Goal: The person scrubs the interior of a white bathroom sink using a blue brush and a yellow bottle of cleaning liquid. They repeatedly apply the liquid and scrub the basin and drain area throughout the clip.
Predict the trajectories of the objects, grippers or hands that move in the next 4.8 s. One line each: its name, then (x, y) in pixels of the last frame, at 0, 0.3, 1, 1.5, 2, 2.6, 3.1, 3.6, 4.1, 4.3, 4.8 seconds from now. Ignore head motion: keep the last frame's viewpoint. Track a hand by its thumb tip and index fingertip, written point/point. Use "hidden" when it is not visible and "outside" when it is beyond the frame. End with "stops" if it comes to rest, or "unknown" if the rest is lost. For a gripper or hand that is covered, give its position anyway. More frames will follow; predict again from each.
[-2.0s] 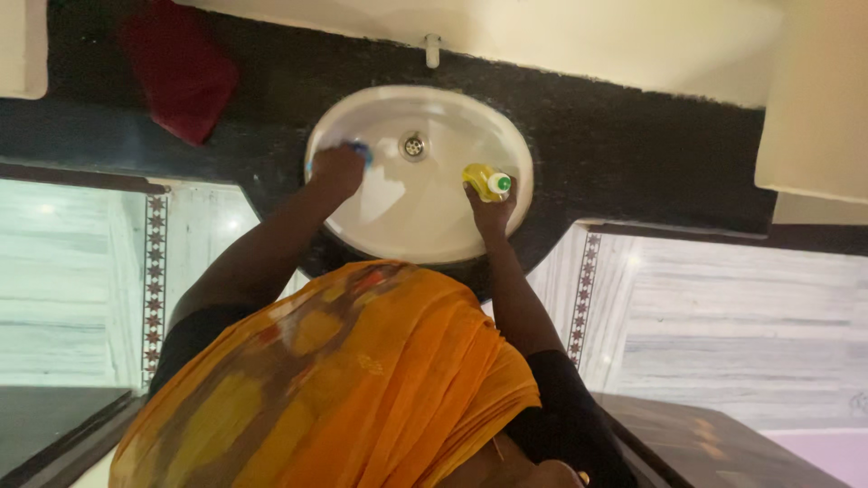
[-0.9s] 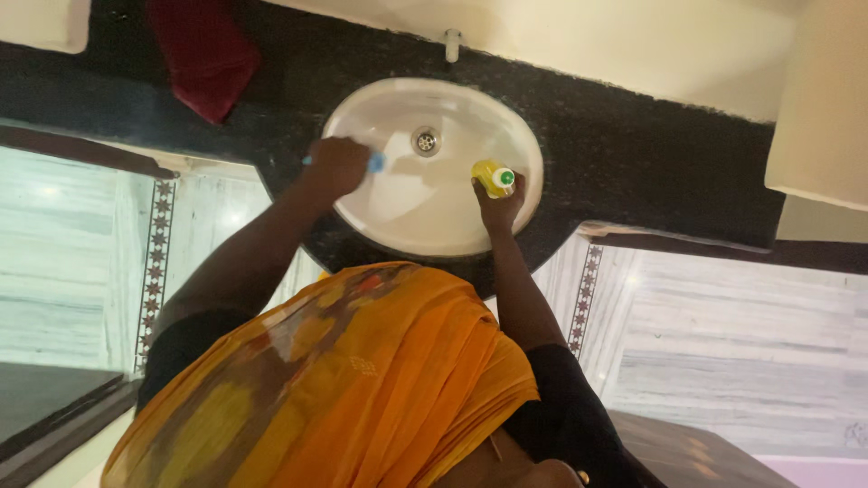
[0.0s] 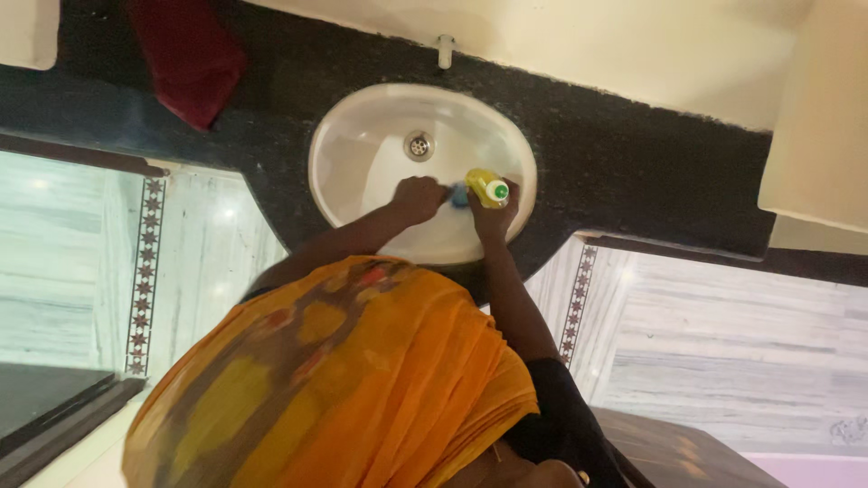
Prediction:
blue scrubbing brush: (450, 195) (396, 125) (402, 130) (433, 200) (444, 173) (425, 169) (457, 160) (442, 147) (436, 198) (467, 173) (472, 207)
yellow cleaning liquid bottle with green cap: (488, 188) (486, 190) (483, 189) (480, 185) (429, 199) (431, 234) (392, 177) (358, 157) stops
left hand: (436, 197)/(437, 197) (386, 135)/(386, 135) (394, 143)/(394, 143) (422, 210)/(422, 207) (437, 228)/(440, 204) (435, 254)/(429, 193) (400, 205)/(394, 166) (370, 175)/(360, 141) (371, 171)/(357, 139) (372, 170)/(358, 137) (370, 172)/(361, 143)
right hand: (468, 189)/(498, 180) (467, 190)/(497, 180) (464, 192)/(494, 181) (461, 191)/(488, 179) (438, 219)/(443, 199) (429, 181)/(417, 182) (451, 177)/(451, 167) (443, 169)/(448, 153) (456, 208)/(445, 194) (467, 186)/(468, 172) (479, 218)/(473, 211)

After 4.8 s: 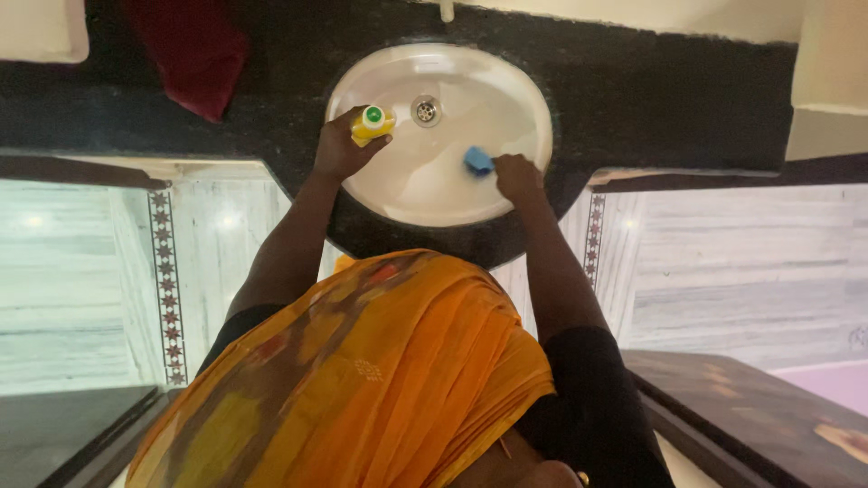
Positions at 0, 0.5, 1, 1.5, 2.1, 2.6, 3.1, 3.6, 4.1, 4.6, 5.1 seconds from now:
blue scrubbing brush: (487, 164) (408, 193) (399, 196) (437, 216) (455, 116) (394, 184) (431, 107) (489, 120) (386, 126) (458, 143) (460, 104)
yellow cleaning liquid bottle with green cap: (372, 125) (372, 126) (370, 127) (368, 129) (332, 103) (354, 110) (363, 130) (364, 127) (363, 125) (379, 118) (387, 111)
left hand: (390, 138)/(376, 110) (389, 141)/(378, 116) (387, 143)/(380, 119) (385, 144)/(373, 118) (361, 116)/(341, 85) (377, 125)/(363, 94) (381, 140)/(368, 110) (383, 138)/(370, 108) (380, 135)/(363, 106) (392, 128)/(380, 99) (399, 123)/(390, 93)
right hand: (496, 174)/(488, 168) (443, 207)/(423, 190) (431, 210)/(429, 201) (464, 220)/(461, 217) (439, 126)/(436, 120) (424, 193)/(413, 189) (447, 126)/(441, 118) (494, 138)/(482, 130) (412, 149)/(393, 134) (459, 157)/(445, 151) (460, 125)/(462, 125)

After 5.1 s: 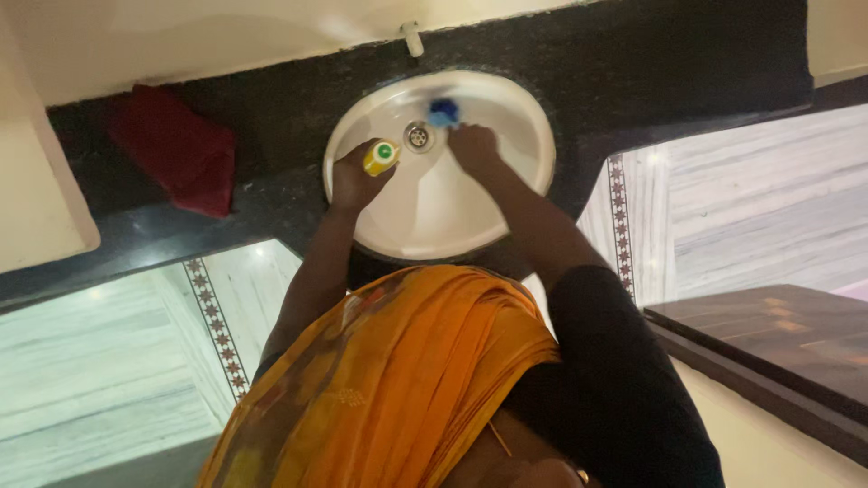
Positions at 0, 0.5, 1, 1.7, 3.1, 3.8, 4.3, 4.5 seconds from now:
blue scrubbing brush: (450, 121) (404, 188) (438, 219) (495, 205) (470, 219) (489, 154) (456, 123) (417, 131)
right hand: (456, 141)/(457, 140) (422, 198)/(410, 183) (466, 217)/(451, 211) (511, 214)/(501, 207) (482, 214)/(468, 213) (496, 155)/(497, 157) (468, 139)/(461, 125) (428, 144)/(421, 126)

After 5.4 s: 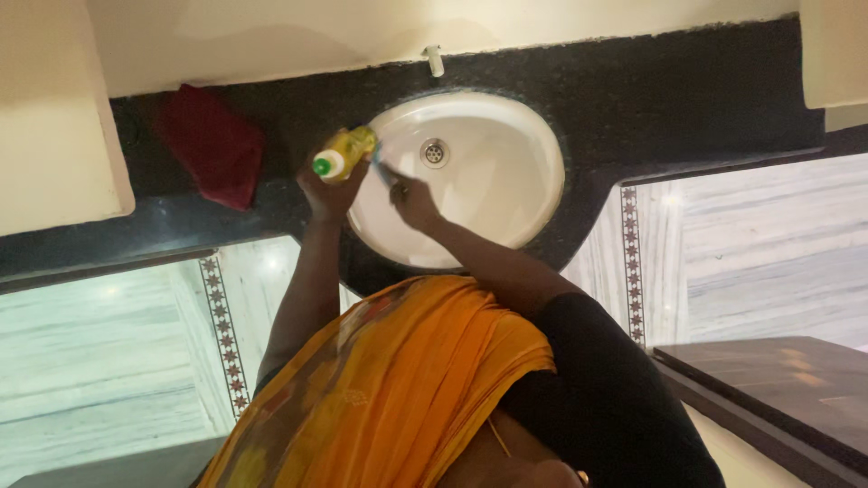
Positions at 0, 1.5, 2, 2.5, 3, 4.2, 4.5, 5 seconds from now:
blue scrubbing brush: (380, 165) (422, 150) (473, 237) (481, 199) (519, 154) (491, 191) (480, 181) (478, 147)
yellow cleaning liquid bottle with green cap: (345, 153) (361, 156) (354, 153) (359, 155) stops
left hand: (367, 156)/(343, 136) (380, 160)/(358, 140) (375, 157)/(350, 136) (379, 158)/(355, 136) (385, 160)/(362, 137) stops
right hand: (398, 185)/(385, 160) (434, 178)/(423, 160) (497, 231)/(474, 231) (493, 204)/(488, 204) (533, 173)/(531, 173) (505, 179)/(504, 181) (493, 189)/(489, 179) (486, 164)/(485, 145)

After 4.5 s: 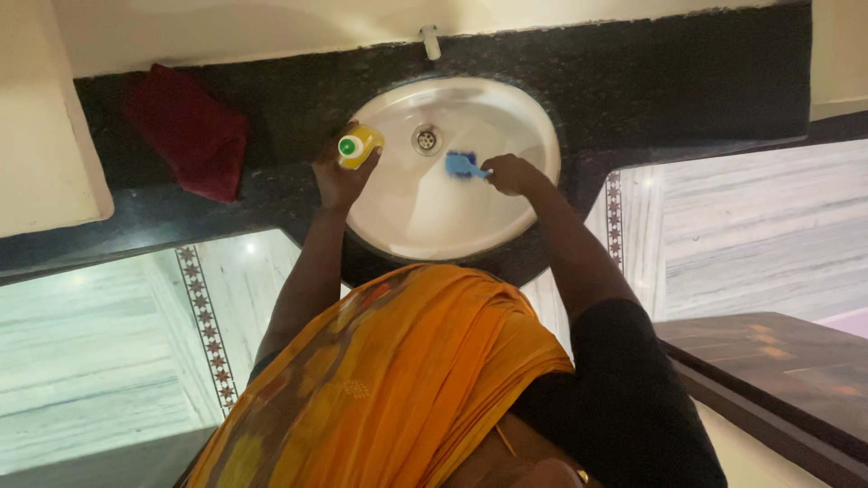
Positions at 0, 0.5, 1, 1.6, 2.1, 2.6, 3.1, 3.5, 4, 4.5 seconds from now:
blue scrubbing brush: (473, 169) (470, 133) (460, 194) (447, 159) (460, 131) (449, 201) (406, 142) (458, 126) (420, 213) (400, 144)
right hand: (486, 178)/(482, 167) (478, 151)/(477, 131) (477, 191)/(465, 183) (455, 173)/(451, 159) (469, 147)/(463, 134) (465, 200)/(454, 191) (427, 153)/(422, 141) (464, 146)/(458, 134) (440, 215)/(427, 205) (416, 166)/(408, 149)

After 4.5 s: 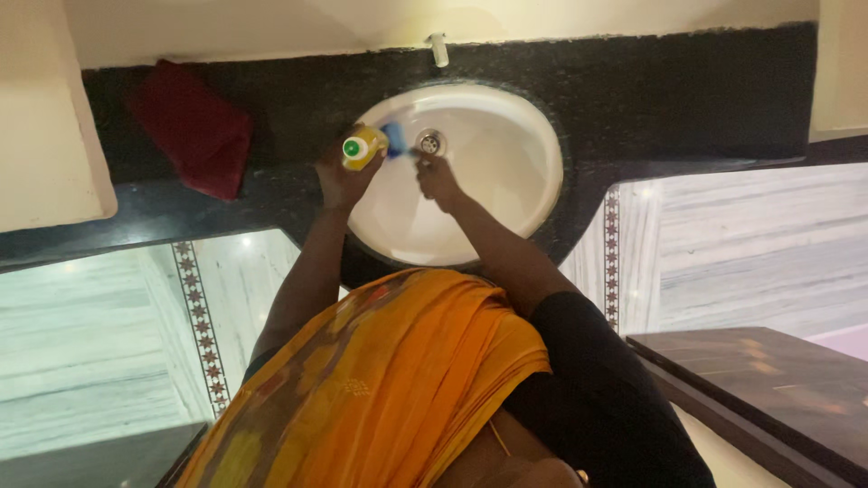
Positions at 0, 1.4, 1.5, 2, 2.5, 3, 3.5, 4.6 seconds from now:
blue scrubbing brush: (403, 146) (509, 206) (463, 221) (468, 129) (470, 152) (401, 206) (458, 137) (400, 189)
yellow cleaning liquid bottle with green cap: (362, 148) (366, 147) (366, 148) (363, 147) (369, 150) (374, 156) (401, 157) (395, 151)
left hand: (382, 152)/(360, 128) (387, 152)/(364, 125) (386, 153)/(363, 126) (385, 153)/(362, 129) (387, 155)/(368, 127) (392, 163)/(376, 134) (419, 167)/(403, 145) (412, 161)/(394, 136)
right hand: (419, 169)/(411, 153) (519, 216)/(510, 208) (483, 231)/(466, 223) (474, 147)/(468, 138) (478, 169)/(472, 158) (416, 214)/(405, 201) (462, 159)/(462, 138) (423, 198)/(410, 186)

